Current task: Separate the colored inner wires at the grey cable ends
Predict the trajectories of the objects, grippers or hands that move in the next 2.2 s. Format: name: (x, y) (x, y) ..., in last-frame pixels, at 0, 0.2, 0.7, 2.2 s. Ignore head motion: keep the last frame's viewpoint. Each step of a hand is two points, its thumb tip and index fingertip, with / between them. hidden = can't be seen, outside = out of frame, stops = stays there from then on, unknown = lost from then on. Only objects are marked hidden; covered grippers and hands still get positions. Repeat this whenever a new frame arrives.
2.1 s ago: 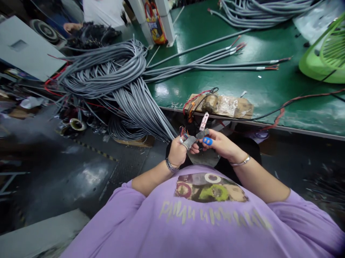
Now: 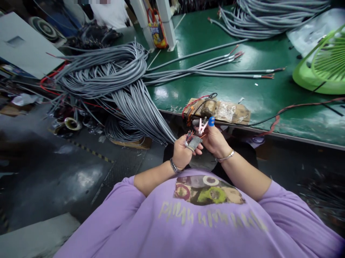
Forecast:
left hand: (198, 139)/(198, 141) (200, 139)/(198, 142) (197, 142)/(197, 145) (196, 147)/(193, 147)

